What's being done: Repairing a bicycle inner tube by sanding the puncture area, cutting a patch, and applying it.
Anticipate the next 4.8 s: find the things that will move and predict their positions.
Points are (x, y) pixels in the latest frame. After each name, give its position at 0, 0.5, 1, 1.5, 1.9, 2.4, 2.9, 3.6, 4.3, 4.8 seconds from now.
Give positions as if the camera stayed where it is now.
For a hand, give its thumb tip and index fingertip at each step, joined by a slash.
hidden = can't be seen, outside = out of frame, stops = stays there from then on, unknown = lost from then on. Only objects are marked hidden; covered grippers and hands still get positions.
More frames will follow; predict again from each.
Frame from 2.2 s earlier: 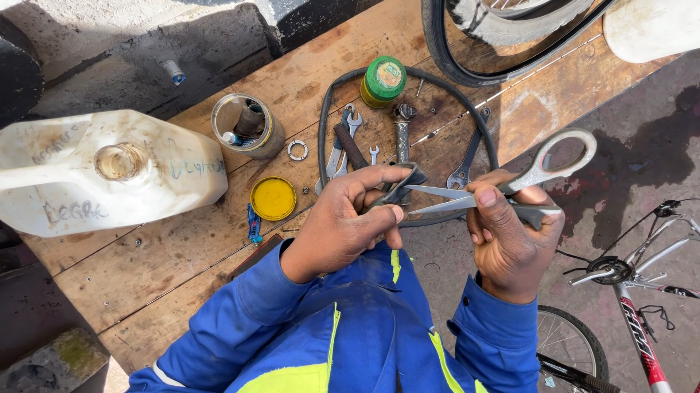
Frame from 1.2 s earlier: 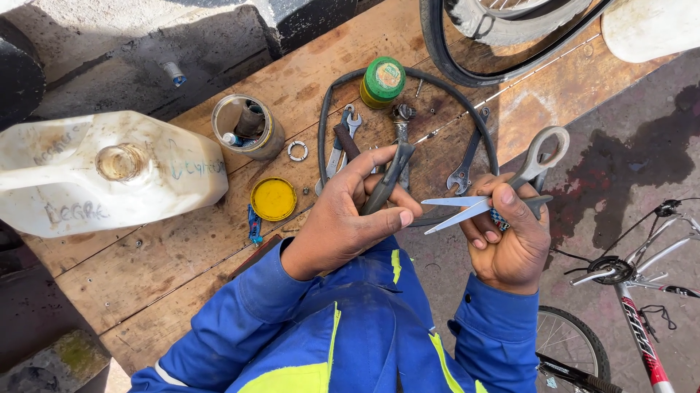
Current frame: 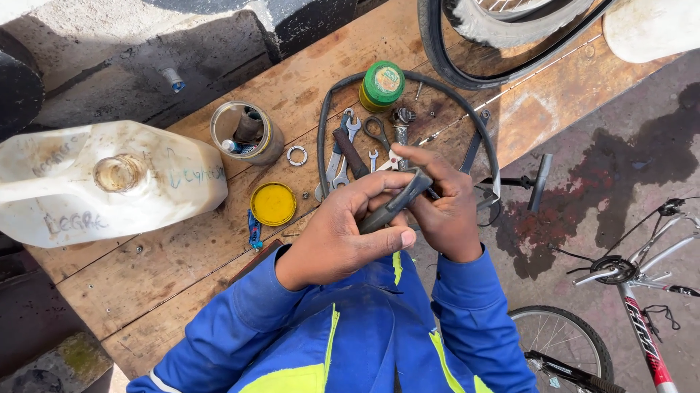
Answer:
black bicycle inner tube: (398, 200) (438, 228) (472, 297) (468, 262) (487, 312) (476, 357) (409, 218) (371, 173) (366, 174) (365, 169)
round black and orange rubber patch: hidden hidden hidden hidden hidden hidden hidden hidden (382, 218) (376, 195)
silver and blue foil patch backing: hidden hidden hidden hidden (670, 304) hidden hidden hidden (382, 225) (376, 205)
left hand: (415, 234)/(424, 180) (400, 282)/(416, 247) (381, 340)/(435, 301) (368, 248)/(379, 259) (364, 284)/(344, 324) (375, 347)/(350, 361) outside/(247, 389) (384, 187)/(395, 184) (381, 197)/(383, 198) (368, 179)/(372, 188)
right hand: (412, 167)/(430, 136) (536, 174)/(533, 154) (588, 262)/(614, 213) (532, 290)/(580, 286) (608, 333)/(608, 327) (597, 341)/(634, 362) (660, 303)/(645, 307) (423, 194)/(410, 155) (382, 203)/(386, 191) (388, 207)/(376, 209)

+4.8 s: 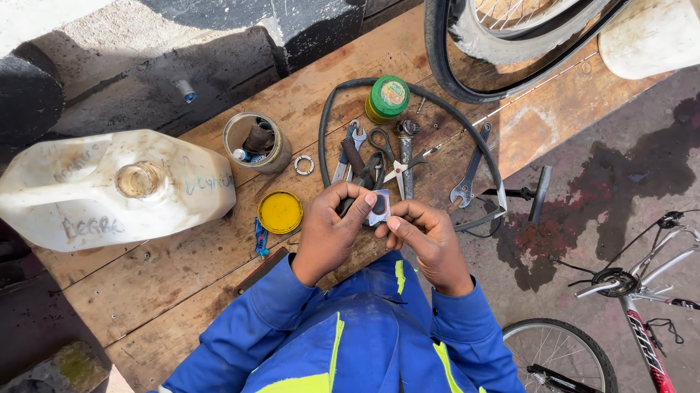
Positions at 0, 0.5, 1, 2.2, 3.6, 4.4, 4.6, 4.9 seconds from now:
round black and orange rubber patch: (378, 205) (382, 205) (385, 207) (387, 211) (389, 216) (391, 211) stops
silver and blue foil patch backing: (378, 215) (381, 215) (385, 217) (386, 216) (388, 224) stops
left hand: (371, 190)/(375, 199) (374, 189)/(378, 197) (381, 203)/(381, 198) (382, 207)/(389, 207) (379, 208)/(384, 216) stops
right hand: (390, 218)/(378, 219) (391, 216)/(383, 223) (392, 213)/(385, 223) (396, 211)/(387, 225) (398, 215)/(389, 229) (396, 216)/(390, 235) stops

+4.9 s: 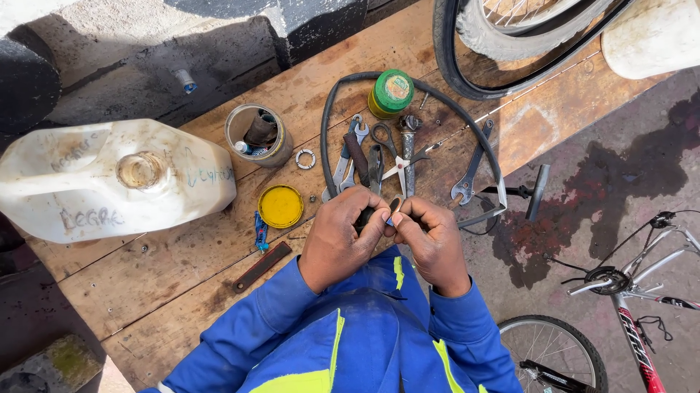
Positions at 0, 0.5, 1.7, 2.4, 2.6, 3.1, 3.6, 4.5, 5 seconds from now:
right hand: (396, 212)/(392, 231) (399, 216)/(393, 231) (395, 211)/(395, 224) (397, 210)/(396, 228) (396, 211)/(396, 229) (394, 216)/(396, 234) (394, 218)/(397, 232) (412, 208)/(402, 216) (406, 211)/(402, 219)

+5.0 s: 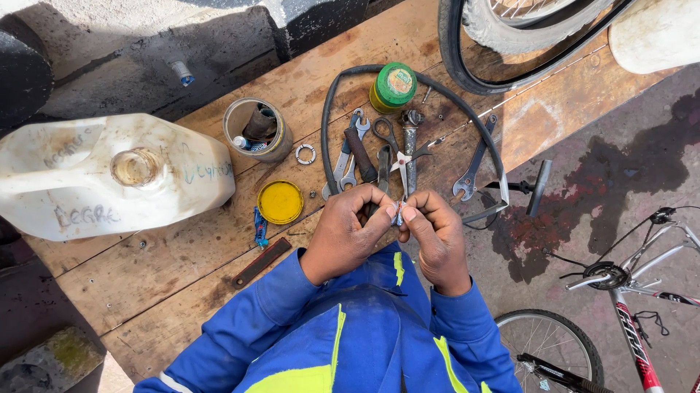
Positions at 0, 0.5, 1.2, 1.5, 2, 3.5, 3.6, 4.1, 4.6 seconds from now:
black bicycle inner tube: (383, 175) (382, 175) (380, 174) (382, 173) (385, 176) (398, 206) (399, 205) (405, 192) (371, 169)
round black and orange rubber patch: (398, 211) (391, 209) (387, 202) (390, 205) (390, 211) (469, 181) (465, 184) (480, 168) (408, 195)
silver and blue foil patch backing: (398, 217) (402, 214) (433, 195) hidden hidden (440, 198) (440, 198) (440, 198) hidden
left hand: (389, 200)/(393, 212) (385, 203)/(390, 216) (375, 200)/(381, 212) (375, 203)/(381, 213) (376, 209)/(381, 218) (389, 223)/(380, 183) (396, 221)/(391, 188) (373, 206)/(390, 195) (377, 192)/(369, 190)
right hand: (408, 208)/(403, 217) (412, 207)/(407, 221) (449, 198)/(446, 207) (436, 203)/(433, 207) (402, 209)/(409, 187) (472, 187)/(476, 186) (467, 190)/(474, 187) (481, 178)/(484, 174) (420, 200)/(423, 201)

